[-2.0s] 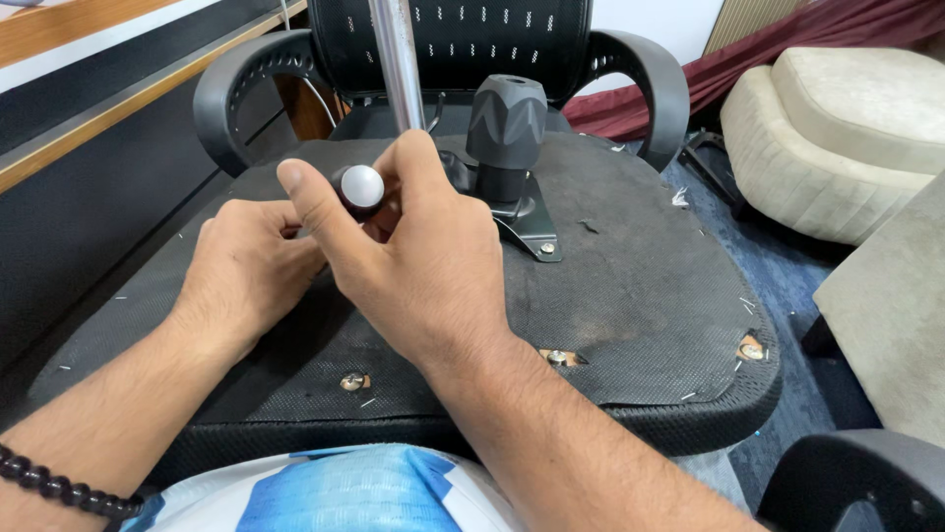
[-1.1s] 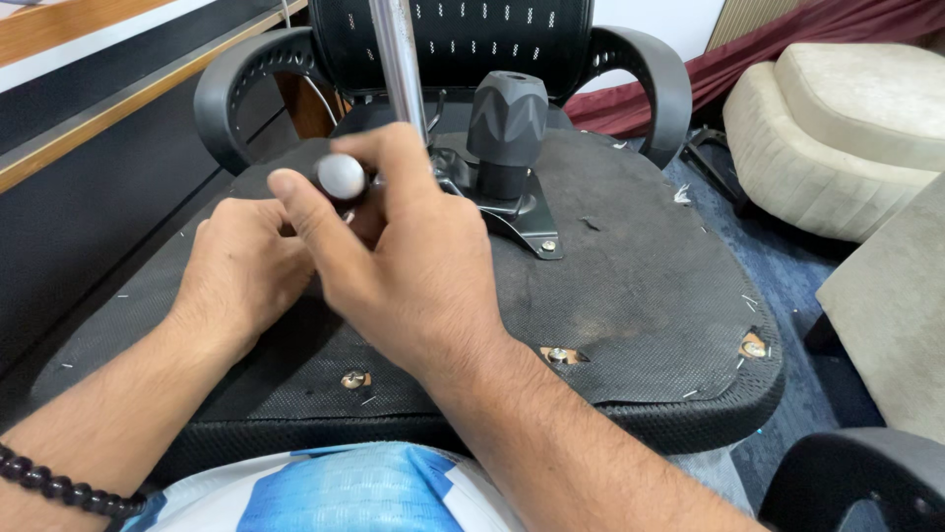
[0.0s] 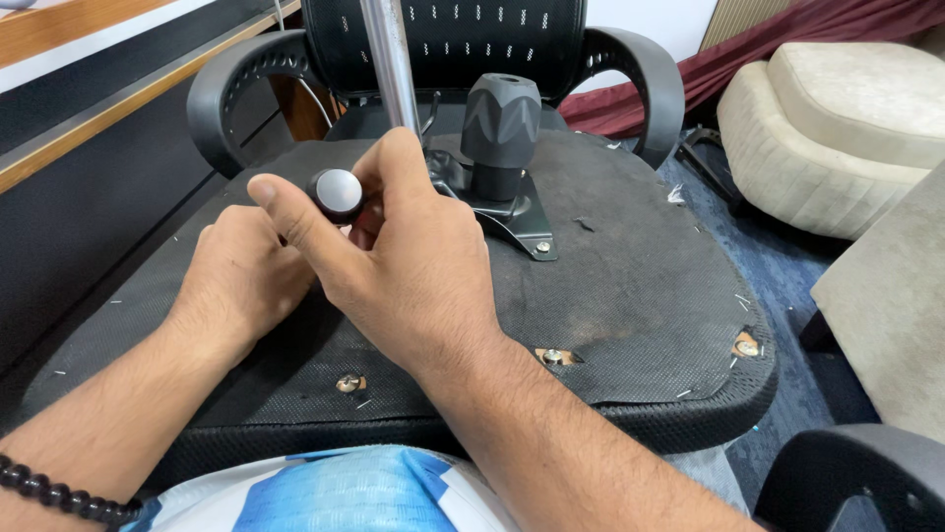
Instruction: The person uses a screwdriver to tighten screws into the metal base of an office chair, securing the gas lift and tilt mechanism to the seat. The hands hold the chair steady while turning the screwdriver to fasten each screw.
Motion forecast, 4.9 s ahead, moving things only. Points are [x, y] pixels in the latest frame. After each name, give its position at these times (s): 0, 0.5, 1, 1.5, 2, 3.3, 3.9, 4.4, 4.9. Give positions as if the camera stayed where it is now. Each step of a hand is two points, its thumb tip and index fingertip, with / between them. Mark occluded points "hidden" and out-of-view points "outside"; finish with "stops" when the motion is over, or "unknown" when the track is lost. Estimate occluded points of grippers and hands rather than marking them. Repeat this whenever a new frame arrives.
black and red screwdriver with silver cap: [337, 198] [338, 192] [333, 192] [344, 188] [350, 183] [348, 200] [336, 192] [366, 170] [369, 182]
left hand: [320, 243]/[302, 270] [331, 247]/[313, 250] [328, 250]/[313, 252] [329, 248]/[310, 261] [326, 248]/[315, 254] [333, 247]/[310, 259] [343, 238]/[323, 259] [341, 243]/[335, 237] [349, 241]/[336, 249]
right hand: [273, 202]/[350, 198] [271, 193]/[352, 193] [273, 199]/[350, 201] [285, 188]/[359, 188] [298, 192]/[366, 191] [278, 200]/[357, 193] [262, 187]/[341, 185] [312, 172]/[380, 195] [334, 180]/[363, 104]

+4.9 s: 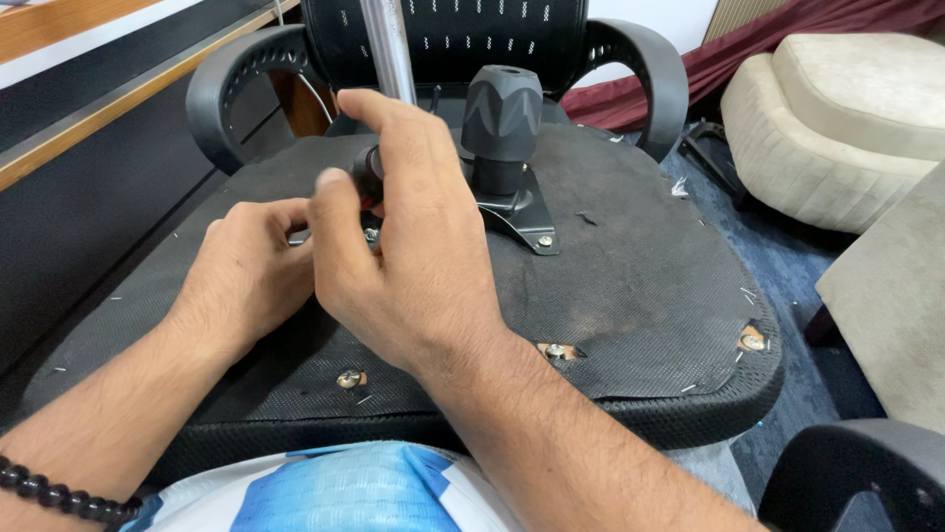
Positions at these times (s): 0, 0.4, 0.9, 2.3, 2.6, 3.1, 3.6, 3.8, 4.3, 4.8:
black and red screwdriver with silver cap: [368, 176] [373, 171] [362, 175] [354, 175] [364, 179] [379, 169] [374, 166] [362, 177] [362, 178] [356, 191]
left hand: [348, 236]/[336, 245] [351, 232]/[340, 237] [351, 238]/[341, 241] [349, 237]/[343, 244] [351, 231]/[342, 243] [344, 241]/[332, 241] [350, 227]/[337, 231] [353, 234]/[345, 232] [345, 236]/[327, 259] [336, 243]/[319, 261]
right hand: [331, 172]/[360, 95] [336, 164]/[361, 105] [328, 181]/[348, 108] [304, 174]/[341, 111] [305, 163]/[347, 131] [326, 162]/[372, 150] [331, 158]/[364, 132] [322, 181]/[348, 137] [305, 172]/[352, 139] [294, 182]/[357, 168]

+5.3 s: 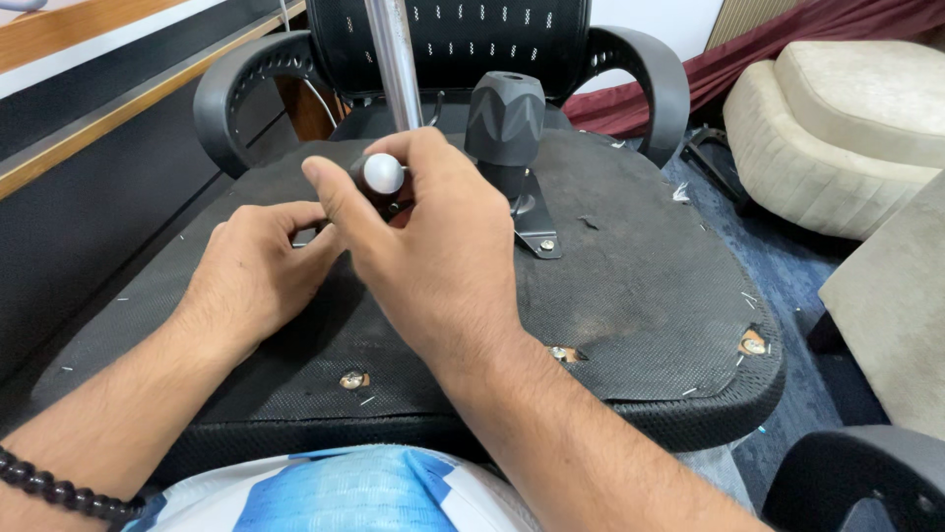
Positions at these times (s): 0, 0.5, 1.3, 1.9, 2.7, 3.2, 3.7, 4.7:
black and red screwdriver with silver cap: [375, 182] [366, 182] [366, 185] [383, 179] [385, 162] [385, 178] [381, 175] [393, 169]
left hand: [340, 242]/[335, 246] [345, 239]/[336, 248] [342, 243]/[327, 264] [355, 244]/[339, 244] [348, 230]/[344, 231] [357, 235]/[352, 238] stops
right hand: [322, 179]/[368, 172] [314, 169]/[357, 160] [316, 183]/[368, 157] [334, 165]/[384, 142] [352, 164]/[386, 128] [364, 181]/[376, 118] [347, 180]/[372, 121] [353, 171]/[403, 155]

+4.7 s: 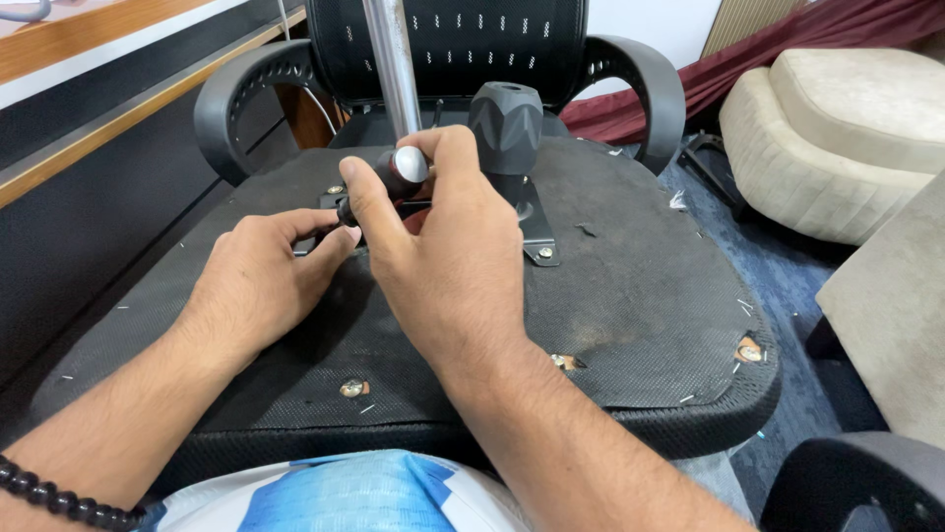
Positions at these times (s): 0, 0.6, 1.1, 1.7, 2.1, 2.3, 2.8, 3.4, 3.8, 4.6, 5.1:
right hand: [355, 179]/[404, 162] [360, 182]/[411, 151] [374, 184]/[390, 136] [378, 191]/[395, 130] [347, 178]/[401, 149] [344, 171]/[384, 133] [357, 164]/[387, 127] [353, 171]/[402, 153] [358, 168]/[401, 149] [368, 181]/[391, 136] [352, 169]/[387, 141]

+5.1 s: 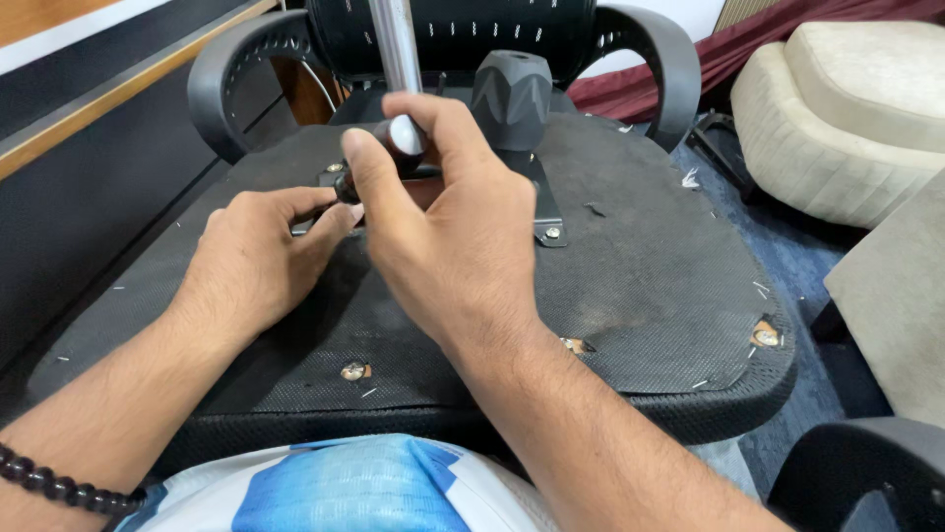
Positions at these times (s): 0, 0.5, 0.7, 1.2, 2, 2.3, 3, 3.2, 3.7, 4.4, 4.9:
black and red screwdriver with silver cap: [390, 149] [398, 154] [386, 152] [381, 159] [386, 152] [396, 150] [404, 144] [388, 147] [391, 147] [390, 150] [372, 160]
right hand: [352, 136]/[389, 108] [358, 135]/[398, 147] [334, 135]/[378, 109] [332, 151]/[361, 121] [323, 121]/[387, 117] [338, 129]/[401, 151] [370, 142]/[415, 116] [354, 144]/[387, 91] [366, 148]/[399, 93] [360, 155]/[394, 90] [323, 151]/[359, 116]

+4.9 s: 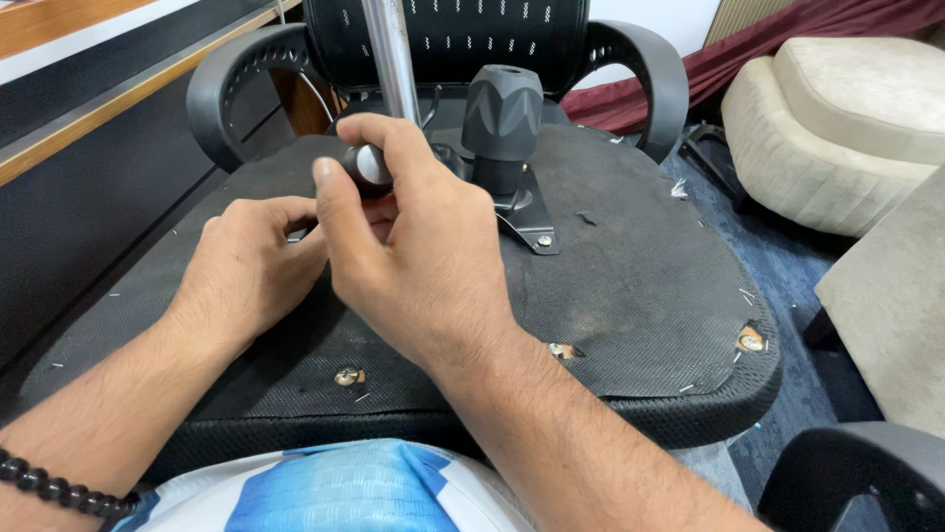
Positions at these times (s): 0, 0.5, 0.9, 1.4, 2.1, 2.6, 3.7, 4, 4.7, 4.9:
black and red screwdriver with silver cap: [363, 171] [328, 194] [389, 166] [399, 160] [395, 163] [388, 168] [390, 160] [387, 168] [336, 189] [347, 194]
left hand: [344, 232]/[337, 230] [336, 242]/[325, 241] [344, 232]/[335, 225] [351, 228]/[336, 230] [352, 230]/[335, 229] [355, 233]/[333, 230] [341, 230]/[341, 222] [341, 235]/[339, 230] [358, 241]/[341, 237] [327, 243]/[312, 259]
right hand: [312, 163]/[348, 129] [280, 208]/[292, 143] [339, 159]/[374, 188] [346, 145]/[393, 151] [358, 137]/[408, 91] [336, 156]/[376, 125] [344, 165]/[394, 128] [332, 166]/[386, 151] [277, 196]/[315, 148] [278, 193]/[327, 160]

